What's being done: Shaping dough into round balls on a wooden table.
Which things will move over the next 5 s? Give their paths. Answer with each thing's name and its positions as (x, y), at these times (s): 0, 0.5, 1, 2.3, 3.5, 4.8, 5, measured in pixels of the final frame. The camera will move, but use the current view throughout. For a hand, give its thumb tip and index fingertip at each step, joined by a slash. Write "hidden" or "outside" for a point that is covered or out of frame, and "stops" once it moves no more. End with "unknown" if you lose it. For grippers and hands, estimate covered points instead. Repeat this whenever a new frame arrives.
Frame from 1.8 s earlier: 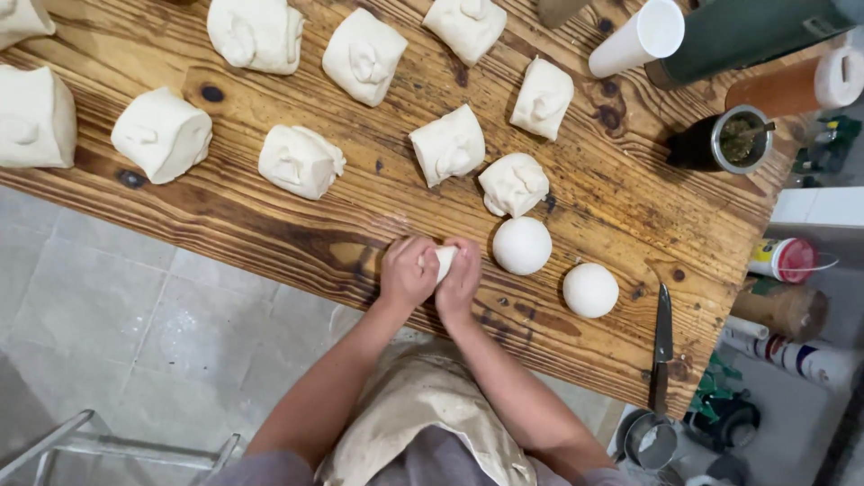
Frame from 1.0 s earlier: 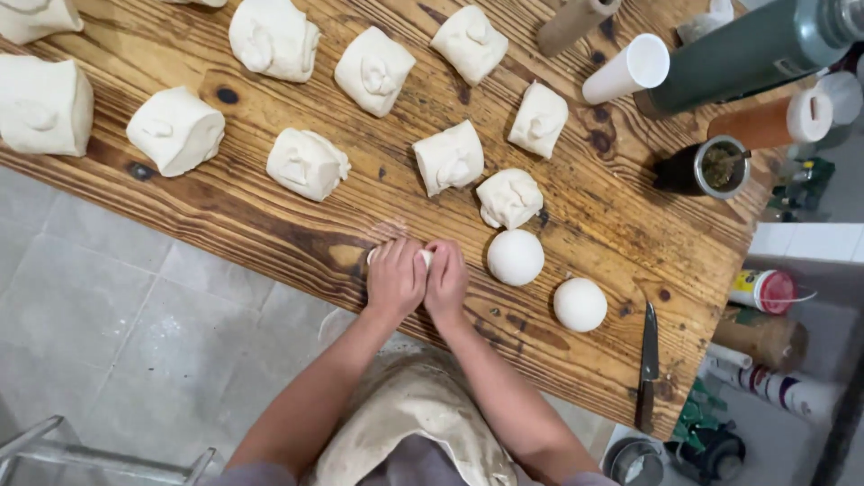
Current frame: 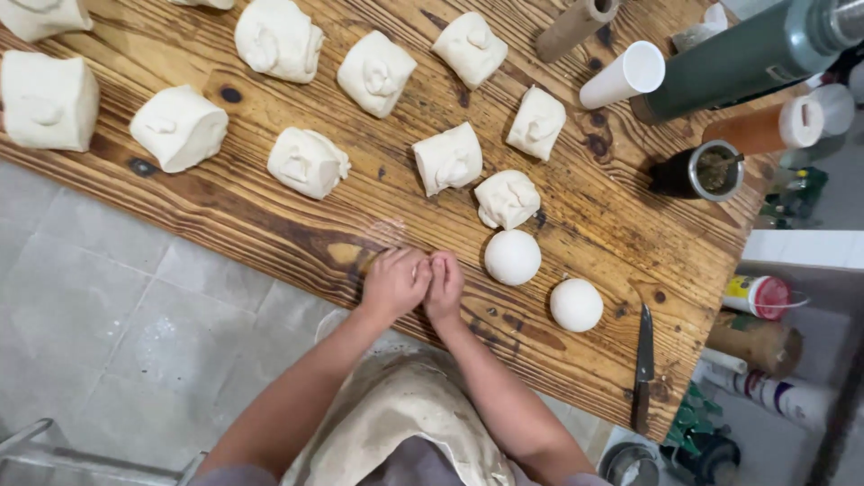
smooth white dough ball: (420, 271) (429, 260) (431, 251) (413, 255) (405, 257) (415, 261) (413, 229)
left hand: (428, 265)/(423, 269) (422, 242)/(428, 223) (425, 223)/(431, 221) (415, 256)/(410, 250) (391, 237)/(397, 229) (409, 226)/(417, 244) (404, 212)/(411, 195)
right hand: (441, 254)/(428, 258) (448, 240)/(443, 248) (457, 238)/(441, 244) (430, 234)/(418, 247) (434, 227)/(427, 239) (433, 229)/(423, 232) (416, 215)/(412, 198)

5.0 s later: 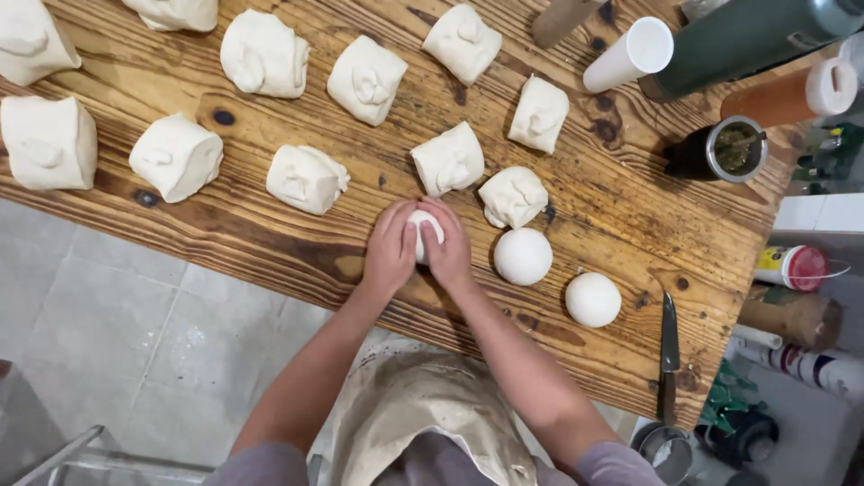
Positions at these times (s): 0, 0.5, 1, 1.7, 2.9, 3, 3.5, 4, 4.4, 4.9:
smooth white dough ball: (423, 235) (412, 270) (439, 264) (404, 270) (668, 277) (641, 254) stops
smooth white dough ball: (522, 257) (522, 257) (522, 257) (522, 257) (522, 257) (522, 257) (548, 281) (586, 348) (575, 347) (575, 347)
pale dough portion: (513, 197) (513, 197) (513, 197) (513, 197) (513, 197) (513, 197) (513, 197) (513, 197) (513, 197) (497, 229)
left hand: (410, 222)/(416, 203) (401, 270)/(405, 236) (438, 262)/(440, 228) (348, 270)/(362, 234) (501, 276)/(496, 248) (511, 274)/(491, 241) (570, 306)/(533, 263) (605, 371)/(585, 324) (479, 338)/(475, 319) (475, 238)/(468, 228)
right hand: (424, 223)/(418, 205) (410, 269)/(408, 240) (434, 264)/(437, 232) (469, 255)/(454, 231) (724, 294)/(717, 269) (685, 285)/(691, 278) (579, 310)/(612, 286) (626, 311)/(643, 290) (570, 283)/(594, 247) (506, 240)/(528, 213)

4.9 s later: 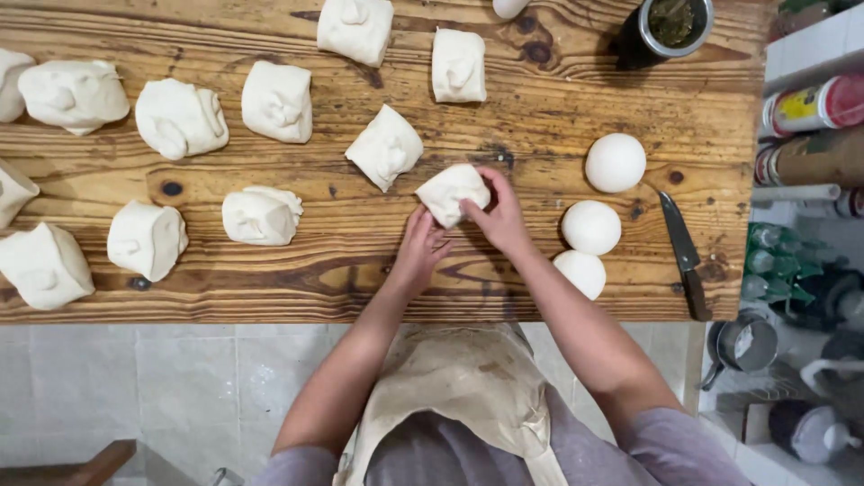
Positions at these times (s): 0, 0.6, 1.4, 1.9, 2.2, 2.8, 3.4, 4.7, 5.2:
pale dough portion: (452, 194) (437, 217) (421, 216) (432, 239) (417, 243) (415, 236) (424, 229) (410, 242) (406, 236)
left hand: (429, 212)/(427, 202) (445, 230)/(423, 186) (390, 181)/(408, 200) (412, 223)/(408, 203) (398, 227)/(402, 243) (389, 213)/(394, 209) (408, 227)/(409, 207) (392, 229)/(402, 236) (401, 234)/(398, 237)
right hand: (461, 203)/(473, 169) (472, 201)/(472, 183) (452, 197)/(433, 187) (454, 207)/(438, 214) (436, 228)/(422, 229) (435, 227)/(421, 214) (449, 234)/(445, 216) (427, 223)/(413, 241) (415, 230)/(410, 241)

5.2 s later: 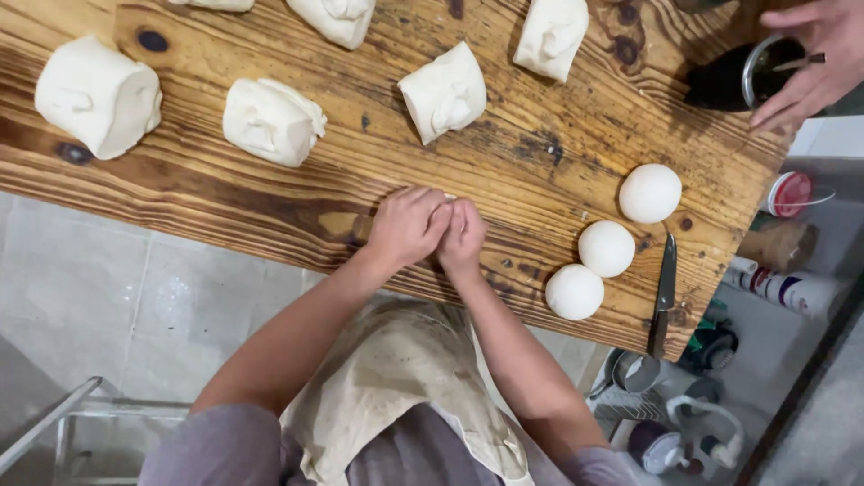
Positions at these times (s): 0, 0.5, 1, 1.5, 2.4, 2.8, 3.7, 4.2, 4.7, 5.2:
pale dough portion: (443, 211) (445, 230) (449, 206) (458, 204) (449, 234) (469, 208) (474, 223) (471, 218) (470, 230) (468, 225)
left hand: (450, 210)/(441, 211) (450, 208)/(440, 219) (430, 174)/(439, 160) (445, 171)/(457, 181) (442, 224)/(450, 222) (448, 189)/(458, 182) (483, 195)/(476, 203) (471, 200)/(479, 198) (473, 220)/(469, 222) (469, 215)/(461, 218)
right hand: (460, 209)/(445, 217) (470, 200)/(455, 212) (490, 186)/(475, 205) (497, 206)/(487, 186) (459, 237)/(453, 221) (507, 203)/(496, 186) (500, 203)/(486, 212) (501, 201)/(481, 206) (497, 214)/(477, 215) (495, 209)/(469, 216)

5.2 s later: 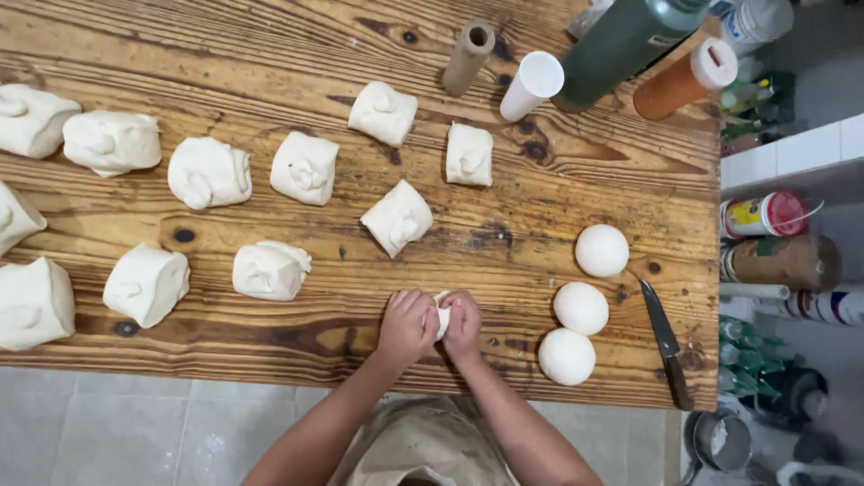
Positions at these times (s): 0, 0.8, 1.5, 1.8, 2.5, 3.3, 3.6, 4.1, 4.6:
pale dough portion: (440, 317) (450, 312) (474, 326) (435, 322) (446, 288) (443, 291) (444, 298) (436, 290) (465, 290)
left hand: (437, 309)/(433, 313) (438, 298)/(448, 290) (471, 322)/(477, 294) (429, 334)/(428, 297) (433, 291)/(443, 267) (413, 256)/(437, 250) (425, 302)/(430, 278) (425, 282)/(430, 263) (466, 290)/(464, 263)
right hand: (460, 298)/(442, 310) (477, 299)/(471, 286) (495, 322)/(483, 296) (444, 322)/(435, 298) (438, 287)/(443, 260) (455, 277)/(452, 260) (473, 280)/(460, 259) (450, 280)/(440, 261) (479, 286)/(470, 264)

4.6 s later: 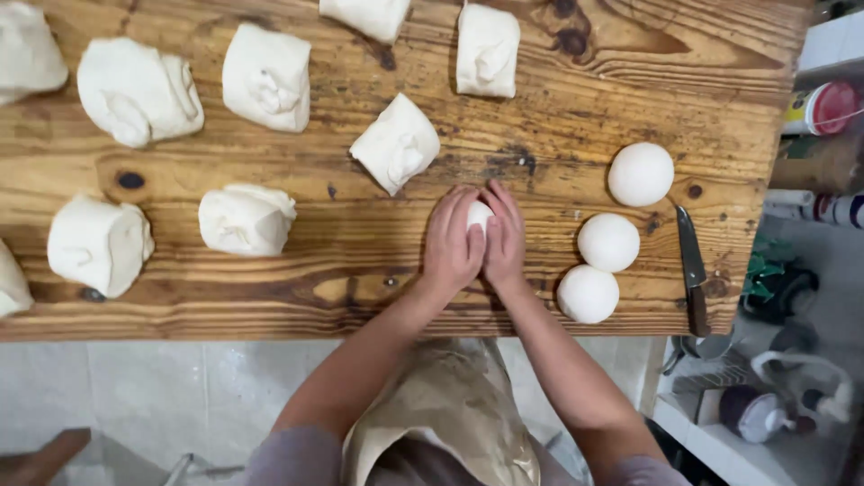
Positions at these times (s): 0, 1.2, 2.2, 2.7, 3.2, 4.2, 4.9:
pale dough portion: (477, 221) (464, 245) (579, 171) (594, 147) stops
pale dough portion: (487, 51) (487, 51) (487, 51) (487, 51) (485, 48) (462, 246) (421, 238)
left hand: (479, 225)/(476, 190) (414, 244)/(427, 209) (288, 262)/(332, 247) (291, 276)/(315, 265) (262, 301)/(283, 290) (445, 222)/(453, 222) (406, 230)/(405, 247)
right hand: (493, 218)/(482, 190) (514, 254)/(513, 216) (625, 158)/(606, 147) (484, 83)/(537, 38) (508, 10)/(517, 24) (503, 203)/(482, 204) (446, 213)/(438, 213)

